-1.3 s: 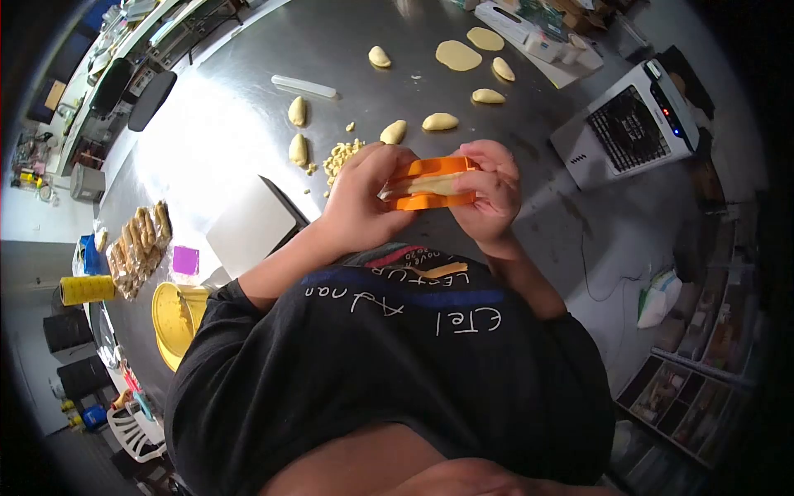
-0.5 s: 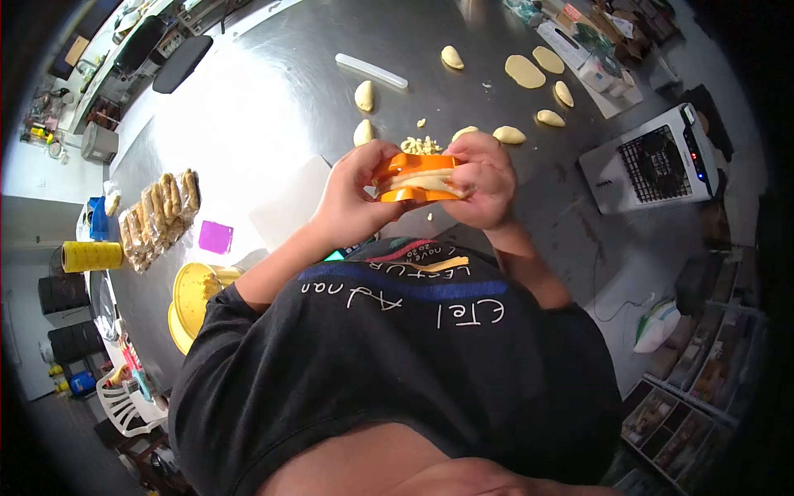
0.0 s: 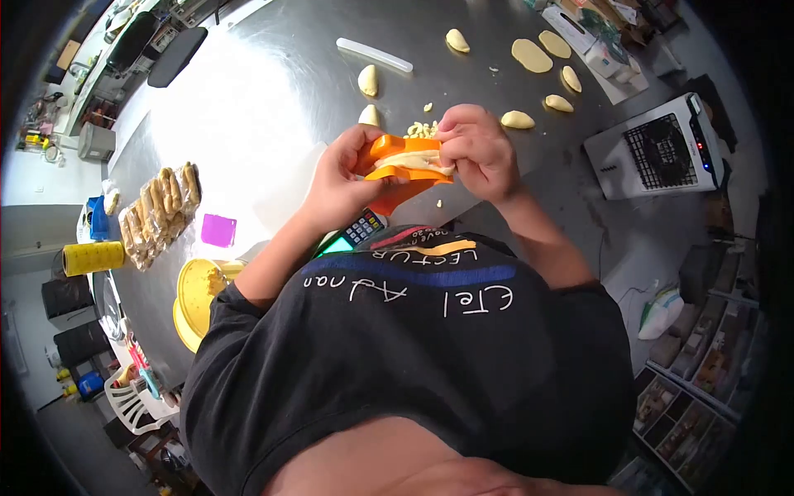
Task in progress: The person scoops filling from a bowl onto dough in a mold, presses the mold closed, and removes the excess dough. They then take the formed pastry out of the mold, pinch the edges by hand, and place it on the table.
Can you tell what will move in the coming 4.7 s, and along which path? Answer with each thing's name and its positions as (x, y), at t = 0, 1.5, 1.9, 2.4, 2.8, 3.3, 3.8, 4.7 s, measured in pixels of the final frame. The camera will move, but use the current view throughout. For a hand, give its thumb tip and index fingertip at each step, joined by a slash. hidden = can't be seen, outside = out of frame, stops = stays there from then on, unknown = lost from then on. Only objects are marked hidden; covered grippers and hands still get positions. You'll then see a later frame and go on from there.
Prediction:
orange plastic pastry mold: (407, 164) (402, 144) (400, 142) (398, 153) (383, 135) (398, 149) (399, 164) (390, 157)
filled half-moon dough pastry: (408, 161) (404, 145) (400, 143) (392, 155) (384, 135) (397, 151) (393, 153) (387, 158)
left hand: (397, 185)/(391, 146) (398, 163)/(387, 129) (394, 161)/(380, 126) (397, 172)/(394, 137) (383, 154)/(366, 123) (397, 173)/(388, 101) (405, 177)/(393, 97) (394, 177)/(379, 100)
right hand: (454, 151)/(444, 159) (444, 130)/(439, 126) (467, 101)/(458, 99) (412, 156)/(409, 154) (450, 142)/(452, 140) (461, 117)/(458, 117) (409, 162)/(400, 158) (424, 156)/(416, 156)

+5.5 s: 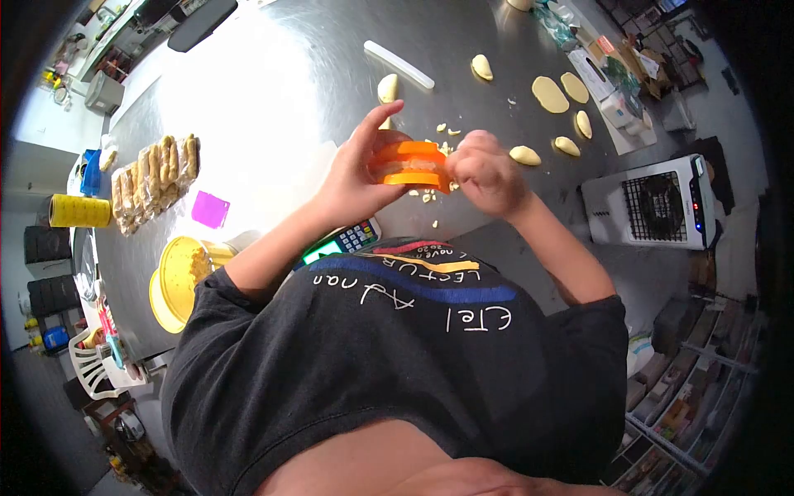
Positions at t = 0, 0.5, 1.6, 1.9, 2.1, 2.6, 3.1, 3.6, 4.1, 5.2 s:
orange plastic pastry mold: (409, 165) (409, 161) (419, 180) (417, 183) (397, 157) (419, 167) (431, 156) (434, 166) (422, 162) (416, 158)
filled half-moon dough pastry: (409, 165) (403, 158) hidden hidden (396, 159) (414, 156) (432, 154) (432, 166) (423, 160) (417, 158)
left hand: (412, 188)/(401, 104) (411, 175)/(406, 108) (417, 189)/(412, 106) (415, 194)/(414, 115) (399, 179)/(390, 98) (401, 182)/(421, 188) (430, 182)/(415, 135) (417, 189)/(412, 151) (414, 190)/(399, 153) (407, 178)/(402, 142)
right hand: (452, 176)/(454, 173) (436, 152)/(426, 151) (425, 166)/(415, 162) (422, 174)/(424, 171) (464, 159)/(462, 153) (446, 146)/(423, 106) (432, 163)/(447, 121) (439, 173)/(463, 161) (472, 153)/(468, 167) (450, 148)/(448, 143)

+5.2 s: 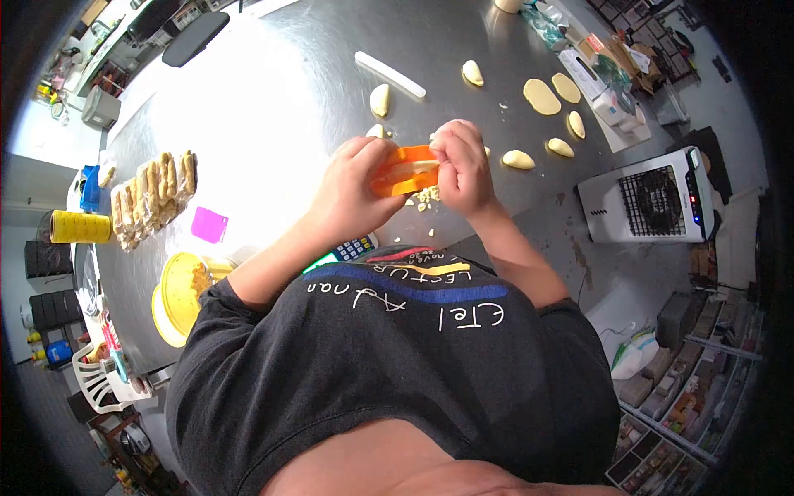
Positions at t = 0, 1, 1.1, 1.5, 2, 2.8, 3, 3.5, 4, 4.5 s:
left hand: (398, 191)/(391, 156) (401, 187)/(388, 154) (401, 187)/(387, 154) (416, 203)/(397, 178) (398, 189)/(382, 160) (394, 200)/(389, 164) (392, 195)/(385, 160) (395, 194)/(388, 160) (393, 183)/(376, 152) unknown
right hand: (439, 158)/(437, 154) (455, 148)/(448, 142) (468, 139)/(457, 131) (416, 176)/(406, 177) (457, 145)/(459, 142) (432, 166)/(427, 164) (444, 155)/(443, 152) (425, 172)/(422, 168) (467, 146)/(468, 145) (428, 160)/(429, 149)

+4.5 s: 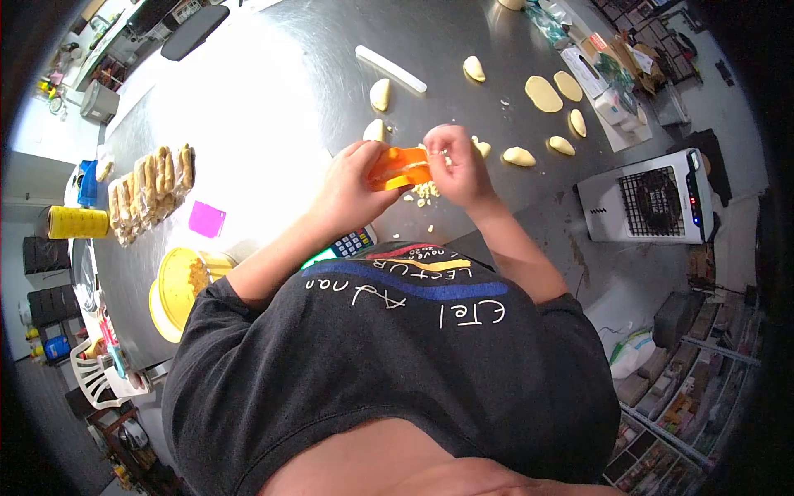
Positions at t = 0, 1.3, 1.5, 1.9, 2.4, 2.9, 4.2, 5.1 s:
orange plastic pastry mold: hidden (381, 166) (388, 166) (393, 160) (337, 131) (330, 137) (298, 202) (298, 202)
filled half-moon dough pastry: hidden (383, 164) (387, 164) (373, 159) (332, 133) (344, 143) (399, 193) (475, 159)
right hand: (429, 156)/(430, 145) (459, 146)/(455, 127) (427, 163)/(418, 142) (422, 157)/(419, 157) (353, 154)/(359, 106) (332, 164)/(352, 126) (390, 204)/(395, 170) (468, 169)/(469, 133)

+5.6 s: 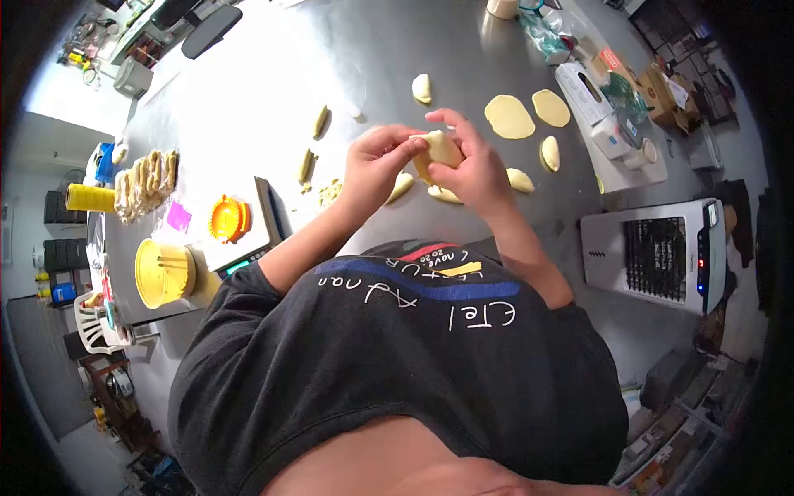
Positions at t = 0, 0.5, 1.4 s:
filled half-moon dough pastry: (439, 154) (483, 133) (492, 121)
left hand: (418, 144)/(421, 140) (466, 122)/(467, 114) (472, 121)/(472, 111)
right hand: (429, 168)/(431, 121) (477, 145)/(479, 91) (486, 130)/(495, 81)

